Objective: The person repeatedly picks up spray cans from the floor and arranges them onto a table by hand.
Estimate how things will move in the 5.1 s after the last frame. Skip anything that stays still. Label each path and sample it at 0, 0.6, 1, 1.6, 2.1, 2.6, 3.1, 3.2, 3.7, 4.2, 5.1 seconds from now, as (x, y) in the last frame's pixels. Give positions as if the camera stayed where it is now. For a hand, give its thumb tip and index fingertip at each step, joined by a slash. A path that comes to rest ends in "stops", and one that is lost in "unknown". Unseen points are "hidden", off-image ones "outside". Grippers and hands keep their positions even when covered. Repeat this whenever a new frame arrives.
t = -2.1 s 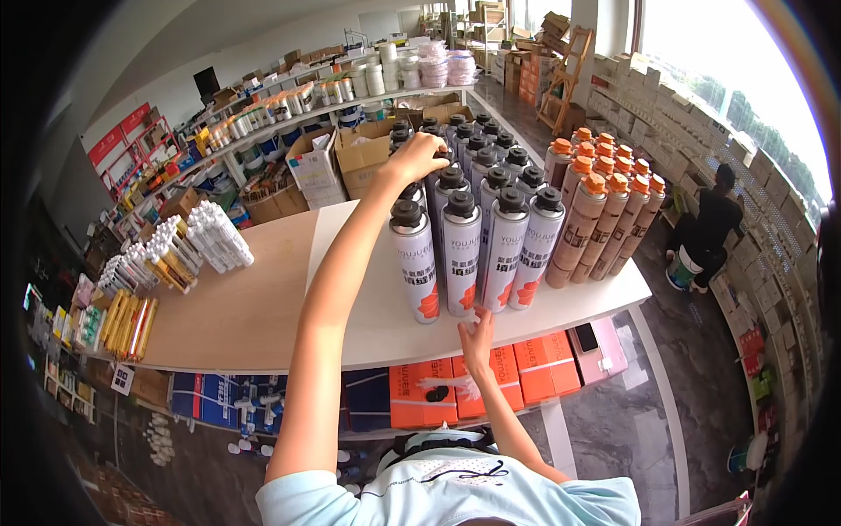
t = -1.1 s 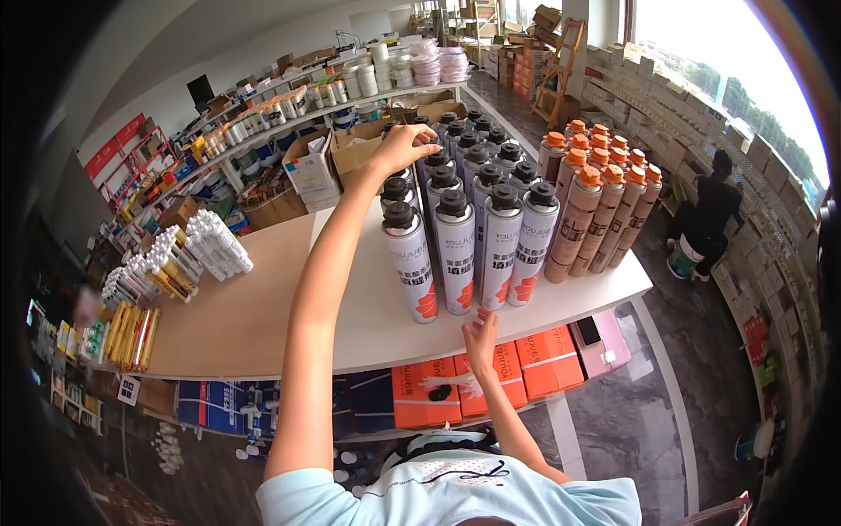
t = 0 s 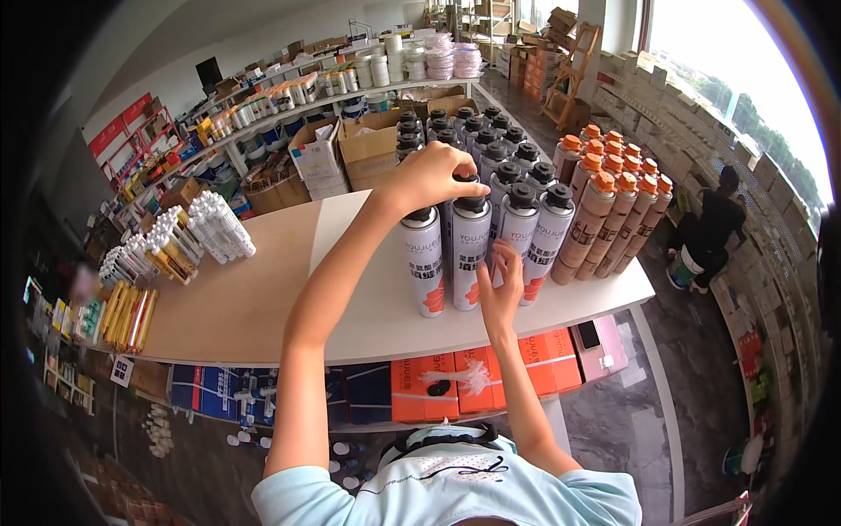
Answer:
left hand: (484, 192)/(468, 176) (483, 203)/(478, 179) (480, 204)/(479, 176) (424, 211)/(418, 191) (422, 214)/(411, 196) (360, 311)/(342, 279) (328, 399)/(299, 378) (333, 423)/(304, 407) outside outside outside
right hand: (482, 266)/(497, 245) (462, 244)/(494, 220) (460, 244)/(494, 217) (425, 267)/(451, 234) (415, 272)/(439, 241) (382, 326)/(389, 298) (334, 400)/(321, 364) (338, 424)/(317, 388) outside outside outside

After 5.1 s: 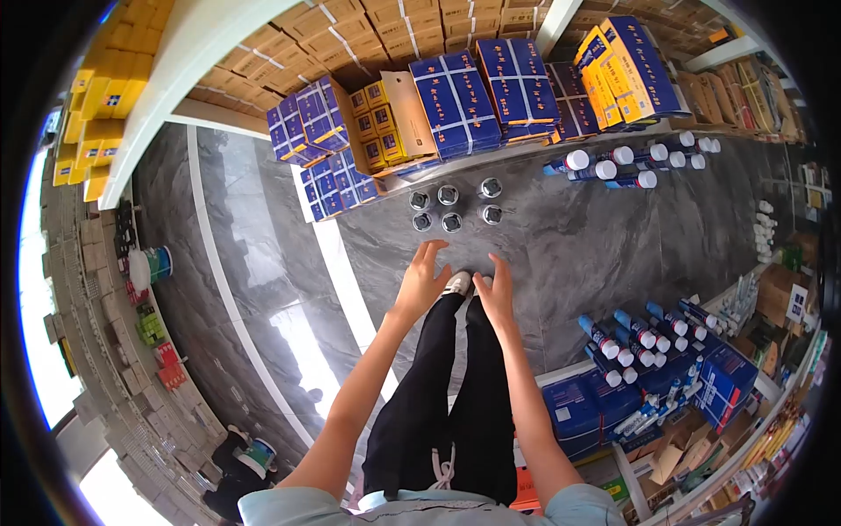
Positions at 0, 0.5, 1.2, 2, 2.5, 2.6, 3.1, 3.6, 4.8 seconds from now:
white spray can with black cap: (451, 222) (453, 220) (452, 238) (529, 362) (600, 415) (615, 442) outside outside outside
left hand: (448, 268)/(444, 245) (452, 239)/(456, 215) (455, 247)/(452, 225) (522, 403)/(556, 357) outside unknown
right hand: (476, 275)/(492, 253) (480, 269)/(483, 263) (483, 283)/(487, 278) (547, 292)/(529, 289) (616, 399)/(590, 388) (621, 426)/(598, 409) (616, 522)/(620, 505) outside outside

